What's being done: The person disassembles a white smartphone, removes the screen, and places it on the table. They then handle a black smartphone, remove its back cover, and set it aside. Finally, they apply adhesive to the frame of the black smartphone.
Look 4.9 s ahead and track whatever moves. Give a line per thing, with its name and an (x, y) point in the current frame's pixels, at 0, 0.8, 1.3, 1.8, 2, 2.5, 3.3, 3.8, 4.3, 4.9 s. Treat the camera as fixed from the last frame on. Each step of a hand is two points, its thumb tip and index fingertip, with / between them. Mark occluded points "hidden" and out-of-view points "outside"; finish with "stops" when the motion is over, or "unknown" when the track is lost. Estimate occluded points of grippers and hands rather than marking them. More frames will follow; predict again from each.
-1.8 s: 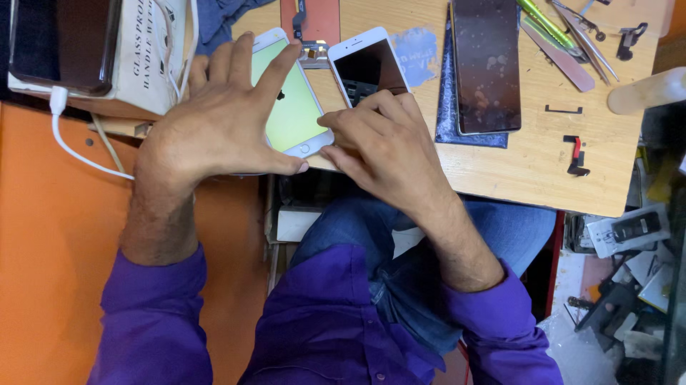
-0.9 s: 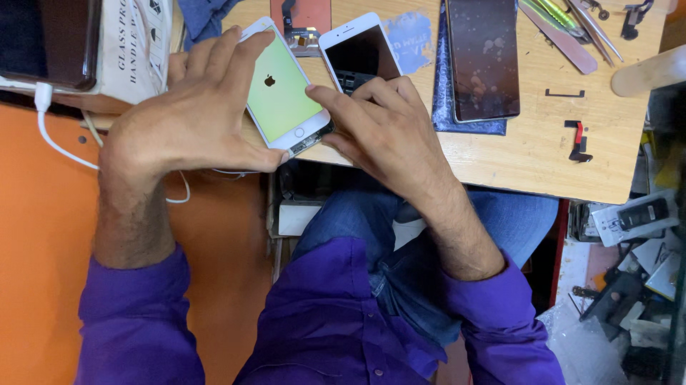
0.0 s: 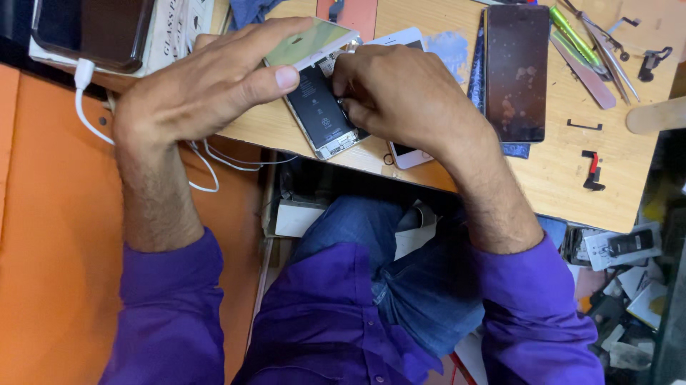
white iPhone: (313, 75) (316, 77) (320, 78) (316, 80) (317, 78) (323, 82) (322, 81) (318, 76) (317, 74) (332, 97)
black phone battery with purple back: (319, 109) (319, 109) (319, 109) (319, 109) (319, 109) (319, 109) (316, 132) (301, 141) (298, 138) (385, 234)
left hand: (287, 79)/(302, 20) (291, 86)/(301, 21) (306, 105)/(300, 20) (314, 120)/(296, 21) (314, 119)/(296, 20) (316, 121)/(302, 28) (308, 115)/(302, 27) (306, 118)/(300, 29) (300, 113)/(300, 30) (313, 164)/(314, 33)
right hand: (353, 105)/(347, 86) (352, 100)/(346, 90) (356, 104)/(357, 90) (361, 104)/(355, 119) (370, 111)/(346, 107) (377, 85)/(361, 86) (347, 145)/(350, 134) (329, 133)/(329, 130) (335, 139)/(312, 122) (440, 240)/(441, 243)

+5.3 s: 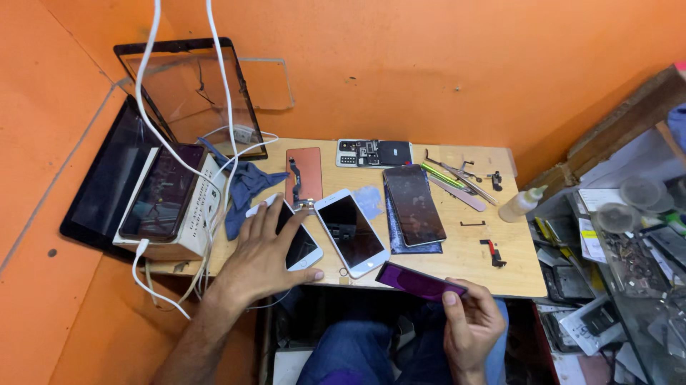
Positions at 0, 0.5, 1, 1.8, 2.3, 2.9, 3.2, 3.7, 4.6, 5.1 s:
white iPhone: (294, 235) (264, 222) stops
black phone battery with purple back: (420, 282) (425, 295) (427, 291) (438, 278) (438, 274) (435, 273) (436, 274) (435, 274) (435, 276) (426, 286)
left hand: (313, 277)/(302, 208) (299, 241)/(299, 210) (165, 134)/(156, 122) (99, 166)/(98, 160) (186, 225)/(120, 203) (192, 181)/(174, 154) (192, 178)/(183, 159) (180, 205)/(143, 181) (177, 231)/(112, 215) (172, 251)/(128, 247)
right hand: (449, 295)/(455, 281) (455, 304)/(456, 291) (455, 299)/(456, 287) (464, 285)/(465, 277) (461, 282)/(463, 274) (461, 281)/(463, 274) (461, 282)/(463, 274) (459, 282)/(461, 274) (458, 285)/(461, 279) (452, 290)/(455, 280)

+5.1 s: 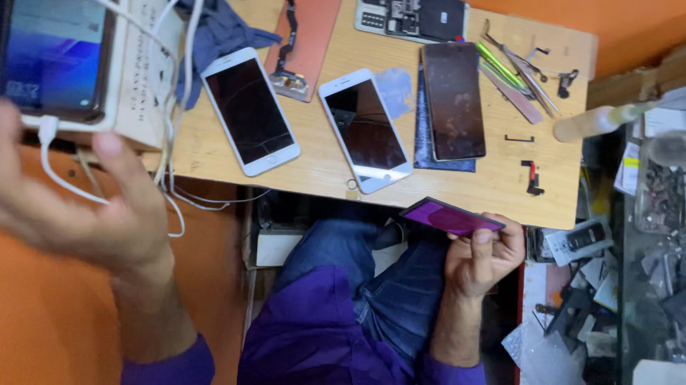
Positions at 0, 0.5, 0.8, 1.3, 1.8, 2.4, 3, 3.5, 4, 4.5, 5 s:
white iPhone: (364, 130) (364, 130) (377, 123) (379, 123) (377, 120) (383, 124) (380, 149) (384, 159) (375, 147) (371, 151) (368, 154)
black phone battery with purple back: (452, 218) (470, 206) (463, 213) (393, 232) (392, 230) (413, 233) (436, 244) (436, 242) (370, 173) (363, 156) (363, 157)
left hand: (106, 136)/(13, 123) (375, 199)/(373, 91) (370, 184)/(372, 80) (368, 182)/(376, 82) (367, 172)/(365, 74) (377, 187)/(371, 91) (344, 155)/(375, 122) (367, 167)/(383, 148) (394, 141)/(374, 136) stops
right hand: (485, 232)/(490, 218) (497, 229)/(501, 211) (493, 230)/(495, 215) (423, 221)/(416, 213) (427, 222)/(418, 212) (446, 231)/(442, 220) (468, 247)/(465, 233) (462, 255)/(472, 247) (380, 204)/(380, 192) (379, 198)/(373, 181) (392, 207)/(377, 183)

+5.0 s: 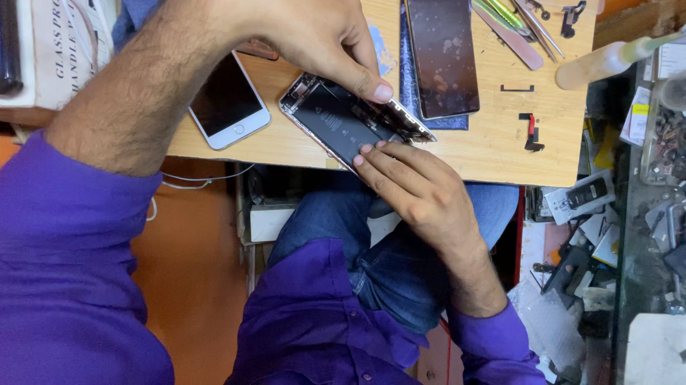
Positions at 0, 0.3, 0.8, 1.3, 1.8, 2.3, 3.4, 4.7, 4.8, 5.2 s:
white iPhone: (348, 123) (347, 124) (349, 126) (348, 123) (345, 125) (344, 122) (342, 122) (330, 127) stops
black phone battery with purple back: (340, 128) (340, 128) (349, 153) (349, 153) (349, 153) (349, 153) (349, 153) (349, 153) hidden hidden
left hand: (381, 102)/(358, 95) (379, 100)/(358, 95) (374, 105)/(367, 89) (340, 159)/(315, 131) (351, 200)/(343, 125) (353, 200)/(344, 126) (370, 209)/(345, 126) (361, 194)/(336, 161) (354, 192)/(327, 168) (337, 187)/(314, 167)
right hand: (379, 184)/(360, 157) (396, 179)/(388, 159) (411, 135)/(419, 117) (400, 135)/(408, 120) (397, 139)/(406, 123) (394, 141)/(403, 125) (396, 142)/(403, 129) (375, 166)/(384, 135) (366, 178)/(374, 141) (345, 200)/(355, 134)

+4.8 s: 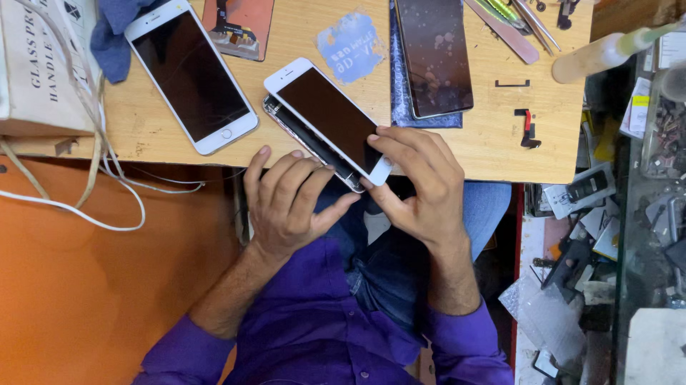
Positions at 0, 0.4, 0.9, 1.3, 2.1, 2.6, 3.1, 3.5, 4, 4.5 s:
white iPhone: (191, 75) (191, 75) (191, 75) (191, 75) (177, 57) (171, 50) stops
white iPhone: (327, 124) (327, 128) (321, 118) (318, 115) (304, 104) (303, 104) (303, 102) (312, 100) (313, 98) (309, 108)
left hand: (355, 191)/(328, 168) (338, 185)/(315, 166) (301, 183)/(293, 173) (276, 175)/(268, 169) (227, 136)/(226, 121) (235, 107)/(230, 66) (235, 99)/(226, 62) (237, 92)/(229, 72) (242, 97)/(239, 78) (239, 112)/(240, 81)
right hand: (368, 177)/(376, 139) (347, 200)/(357, 133) (303, 156)/(333, 74) (296, 142)/(328, 80) (283, 127)/(331, 66) (283, 130)/(332, 70) (282, 127)/(331, 67) (284, 123)/(330, 72) (283, 118)/(324, 64) (283, 129)/(323, 63)

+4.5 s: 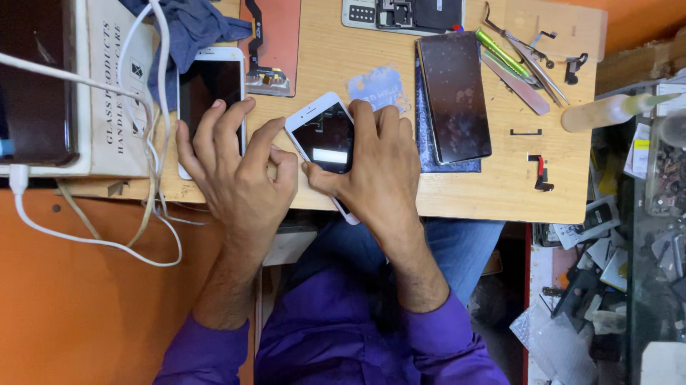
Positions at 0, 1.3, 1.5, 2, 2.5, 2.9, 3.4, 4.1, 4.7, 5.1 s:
white iPhone: (334, 145) (341, 159) (341, 158) (319, 143) stops
black smartphone: (454, 97) (454, 97) (454, 97) (454, 97) (460, 91) (460, 91) (453, 90) (447, 115) (448, 120) (473, 118)
left hand: (273, 151)/(277, 124) (267, 155)/(274, 130) (266, 155)/(274, 133) (265, 151)/(267, 135) (263, 153)/(263, 138) (261, 153)/(264, 138) (260, 153)/(264, 138) (524, 109)/(511, 94) (520, 113)/(506, 106) (499, 121)/(487, 100)
right hand: (312, 167)/(353, 111) (356, 204)/(380, 153) (355, 222)/(378, 160) (335, 217)/(363, 162) (452, 133)/(509, 94) (451, 128)/(524, 77) (459, 115)/(477, 88) (465, 160)/(528, 118) (466, 163)/(525, 126) (475, 154)/(500, 127)

